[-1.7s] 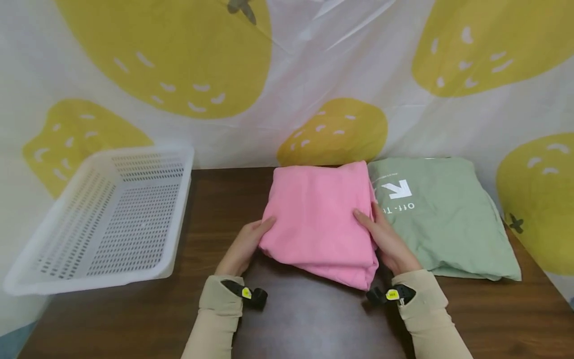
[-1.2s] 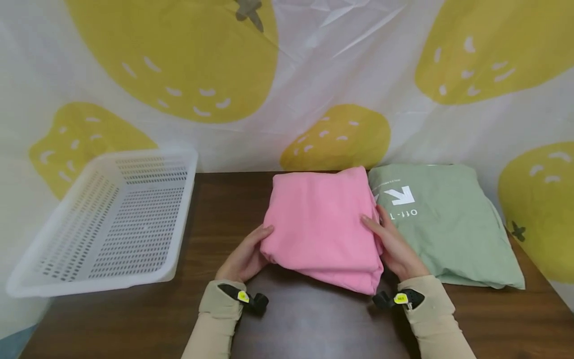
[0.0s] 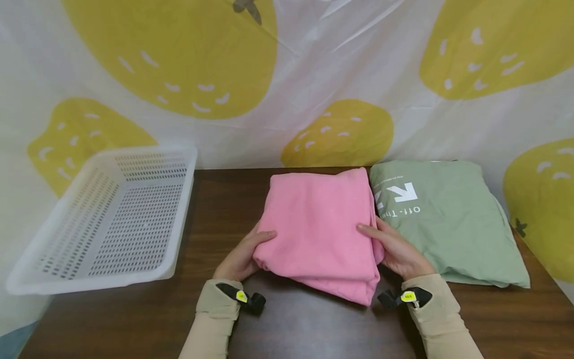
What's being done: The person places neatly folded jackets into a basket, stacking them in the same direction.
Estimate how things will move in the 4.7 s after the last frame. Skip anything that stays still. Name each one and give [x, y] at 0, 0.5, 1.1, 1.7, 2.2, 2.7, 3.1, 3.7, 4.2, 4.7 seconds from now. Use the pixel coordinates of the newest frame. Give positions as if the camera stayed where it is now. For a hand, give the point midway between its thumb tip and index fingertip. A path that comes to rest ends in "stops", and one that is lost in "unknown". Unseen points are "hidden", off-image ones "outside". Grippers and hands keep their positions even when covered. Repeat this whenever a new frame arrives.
folded pink jacket: [318, 230] [318, 230] [313, 229] [307, 226] [303, 223] [302, 221] [302, 218] [297, 213] [292, 208] [275, 204]
left hand: [279, 219] [278, 219] [274, 218] [269, 217] [264, 215] [264, 213] [262, 209] [253, 199] [244, 190] [223, 185]
right hand: [356, 217] [356, 219] [354, 221] [349, 221] [347, 217] [346, 216] [345, 212] [338, 204] [334, 198] [322, 192]

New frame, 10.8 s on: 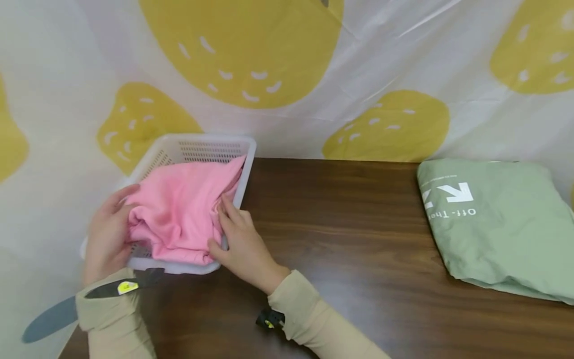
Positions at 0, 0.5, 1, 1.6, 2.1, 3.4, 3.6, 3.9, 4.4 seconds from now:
left hand: [150, 190] [154, 198] [156, 217] [159, 223] [166, 222] [225, 203] [242, 205] [259, 207] [291, 206]
right hand: [222, 220] [220, 225] [213, 224] [219, 238] [217, 242] [302, 201] [311, 200] [327, 189] [355, 188]

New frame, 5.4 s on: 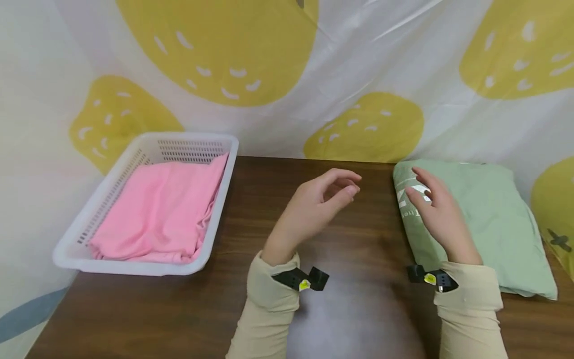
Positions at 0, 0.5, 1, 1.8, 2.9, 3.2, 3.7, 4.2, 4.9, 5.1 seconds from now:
folded green jacket with white print: [474, 226] [474, 226] [474, 226] [433, 210] [397, 207] [380, 208] [362, 207] [353, 202] [347, 200] [345, 199]
left hand: [358, 186] [369, 199] [366, 211] [345, 214] [341, 211] [332, 209] [323, 206] [317, 195] [312, 188] [312, 187]
right hand: [405, 176] [458, 180] [495, 201] [466, 205] [423, 209] [409, 208] [391, 204] [376, 201] [367, 198] [367, 196]

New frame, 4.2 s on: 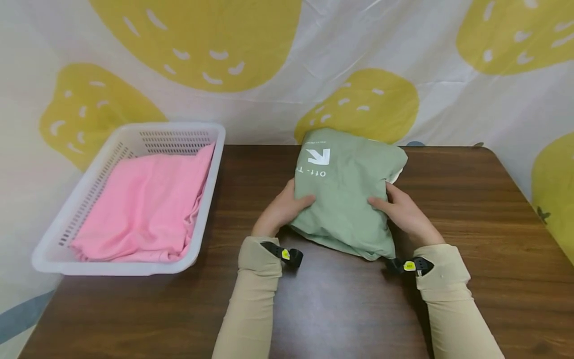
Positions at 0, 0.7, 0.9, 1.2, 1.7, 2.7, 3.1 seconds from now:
folded green jacket with white print: [347, 191] [341, 189] [339, 189] [338, 189] [337, 190] [330, 188] [325, 187]
left hand: [310, 185] [305, 178] [304, 177] [304, 173] [303, 171] [298, 162] [295, 161]
right hand: [370, 188] [361, 185] [361, 184] [360, 183] [362, 182] [358, 178] [354, 176]

